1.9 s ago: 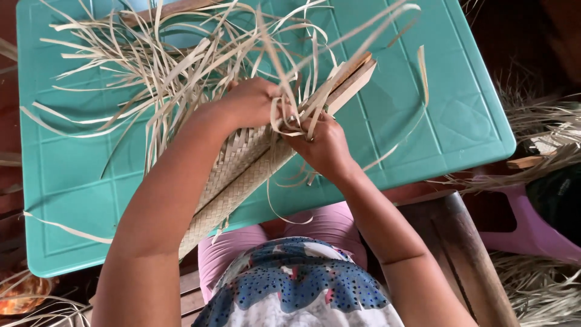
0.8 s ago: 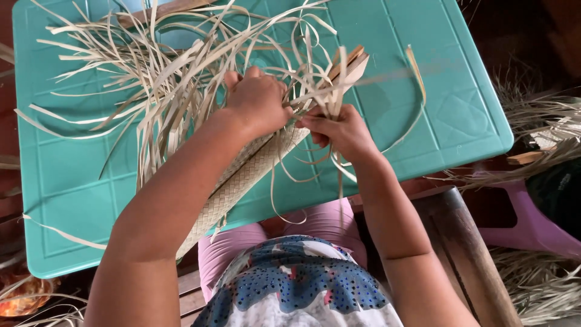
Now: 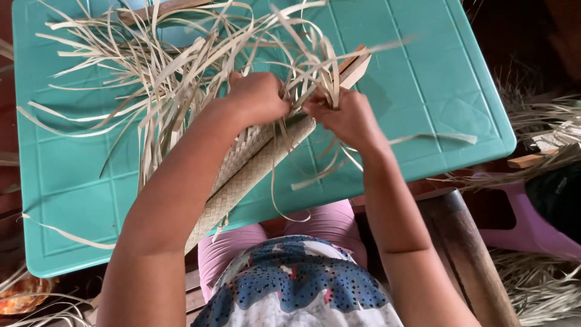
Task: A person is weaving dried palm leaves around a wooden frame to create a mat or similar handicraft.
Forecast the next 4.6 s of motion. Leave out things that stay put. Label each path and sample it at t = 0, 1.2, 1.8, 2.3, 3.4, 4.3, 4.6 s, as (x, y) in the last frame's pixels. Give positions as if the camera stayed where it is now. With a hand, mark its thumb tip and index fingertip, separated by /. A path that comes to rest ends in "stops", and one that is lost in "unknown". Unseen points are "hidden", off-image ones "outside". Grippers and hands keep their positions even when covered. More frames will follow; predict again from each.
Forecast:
woven palm leaf mat on wooden slat frame: (238, 159) (238, 163) (232, 168) (228, 185) (214, 193) (223, 186) (223, 188)
left hand: (289, 102)/(274, 112) (286, 33)/(280, 37) (172, 2)/(167, 63) (298, 117)/(297, 118) (264, 209)/(264, 207) stops
right hand: (308, 109)/(313, 108) (357, 191)/(309, 156) (400, 130)/(463, 95) (302, 93)/(314, 82) (321, 149)/(326, 144) (345, 167)/(351, 163) (338, 162)/(342, 160)

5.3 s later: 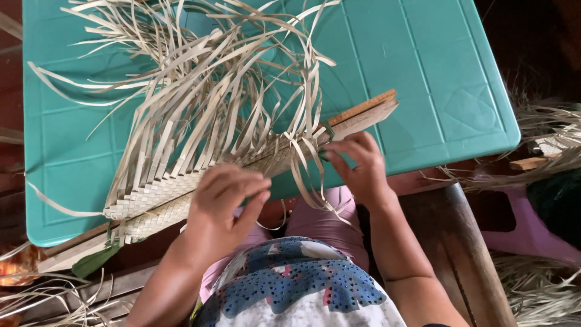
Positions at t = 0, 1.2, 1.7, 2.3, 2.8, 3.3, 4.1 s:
woven palm leaf mat on wooden slat frame: (213, 165) (191, 169) (192, 169) (209, 170) stops
left hand: (266, 189)/(269, 181) (295, 125)/(285, 133) (291, 126)/(286, 134) (290, 128)/(292, 129) (291, 127)/(292, 133) stops
right hand: (329, 151)/(328, 145) (312, 126)/(319, 127) (317, 122)/(325, 123) (314, 126)/(319, 122) (316, 128)/(320, 123) (316, 128)/(318, 118) (317, 124)/(319, 118)

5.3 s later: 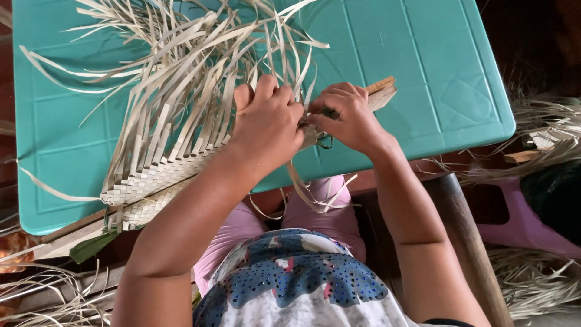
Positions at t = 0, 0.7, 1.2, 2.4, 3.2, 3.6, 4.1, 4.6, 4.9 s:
left hand: (298, 127)/(288, 124) (287, 121)/(288, 128) (301, 111)/(290, 115) (298, 111)/(292, 121) (289, 127)/(293, 100) (294, 128)/(296, 102) (310, 180)/(311, 169) (308, 182)/(307, 171) (307, 183)/(308, 174)
right hand: (310, 119)/(314, 112) (312, 124)/(317, 116) (314, 116)/(318, 110) (314, 117)/(316, 108) (329, 87)/(329, 87) (340, 87)/(338, 79) (356, 120)/(363, 102) (439, 97)/(428, 87) (465, 111)/(434, 106)

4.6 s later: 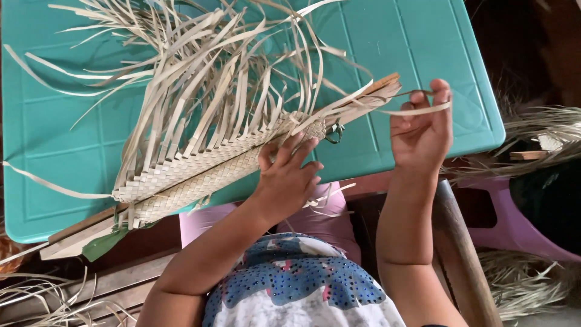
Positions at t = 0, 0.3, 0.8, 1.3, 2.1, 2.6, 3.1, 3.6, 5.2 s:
woven palm leaf mat on wooden slat frame: (214, 156) (215, 156) (214, 158) (218, 156) (221, 155) (218, 152) (217, 135) (257, 153) (234, 153)
left hand: (318, 177)/(317, 167) (318, 179)/(318, 170) (323, 182)/(322, 169) (367, 182)/(366, 167) (343, 248)/(340, 237) (301, 129)/(307, 121) (316, 110)/(298, 97) (293, 102)/(282, 84) (63, 11)/outside
right hand: (446, 95)/(436, 85) (472, 108)/(441, 103) (516, 129)/(491, 118) (374, 211)/(372, 207) (360, 203)/(355, 156) (450, 131)/(453, 130) (341, 157)/(338, 156) (322, 112)/(322, 104) (314, 109)/(316, 111)

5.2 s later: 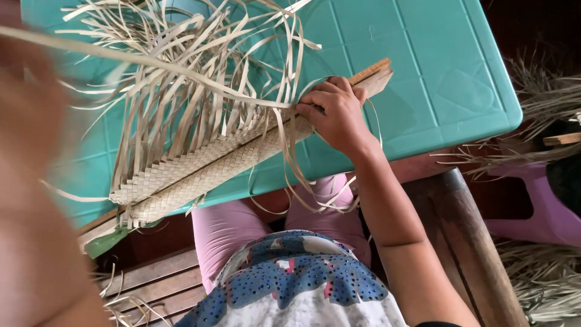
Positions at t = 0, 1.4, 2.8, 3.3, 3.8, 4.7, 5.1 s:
woven palm leaf mat on wooden slat frame: (212, 156) (240, 145) (240, 146) (240, 145) stops
left hand: (27, 39)/(21, 14) (290, 106)/(275, 102) (295, 115)/(283, 112) (286, 108)/(279, 110) (301, 109)/(281, 108) (288, 109)/(276, 105) (282, 108)/(277, 108)
right hand: (298, 107)/(302, 108) (307, 106)/(306, 108) (312, 101)/(310, 98) (306, 103)/(306, 99) (312, 117)/(309, 120) unknown

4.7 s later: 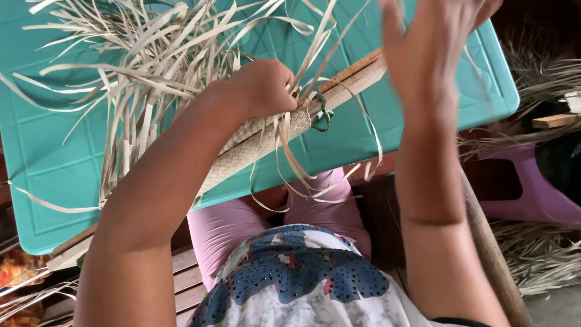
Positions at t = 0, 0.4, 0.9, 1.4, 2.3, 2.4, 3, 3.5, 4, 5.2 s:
woven palm leaf mat on wooden slat frame: (231, 147) (232, 147) (231, 147) (231, 149) (224, 149) (225, 149) (231, 148) (218, 150) stops
left hand: (285, 104)/(273, 99) (279, 102)/(274, 103) (284, 100)/(281, 104) (282, 101)/(272, 99) (288, 105)/(269, 102) (291, 105)/(268, 100) (281, 98)/(273, 102) (284, 111)/(281, 75) (275, 99)/(259, 100) (277, 91)/(259, 102)

